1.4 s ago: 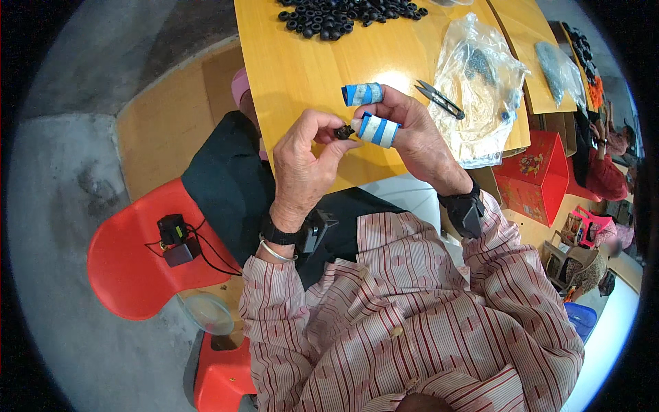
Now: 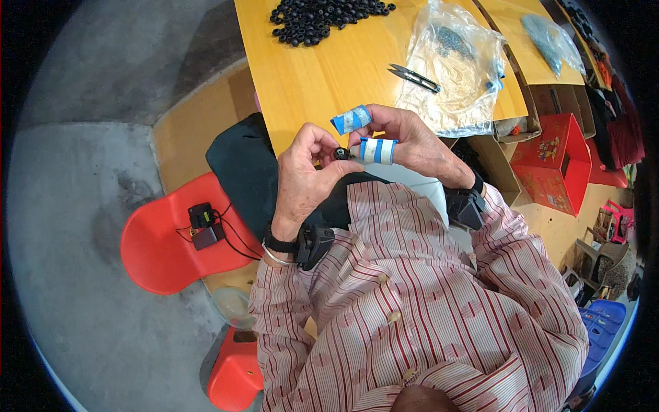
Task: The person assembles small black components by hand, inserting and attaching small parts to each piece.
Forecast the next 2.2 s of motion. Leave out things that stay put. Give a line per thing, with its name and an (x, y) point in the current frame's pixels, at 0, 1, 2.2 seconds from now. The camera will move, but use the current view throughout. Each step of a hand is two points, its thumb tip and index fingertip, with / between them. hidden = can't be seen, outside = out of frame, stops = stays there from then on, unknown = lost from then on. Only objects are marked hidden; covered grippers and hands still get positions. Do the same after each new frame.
small black plastic component: (343, 153) (370, 181) (378, 180)
left hand: (358, 163)/(333, 148) (375, 188)/(365, 172) (375, 188)/(368, 174)
right hand: (360, 152)/(346, 132) (394, 185)/(377, 151) (397, 184)/(386, 148)

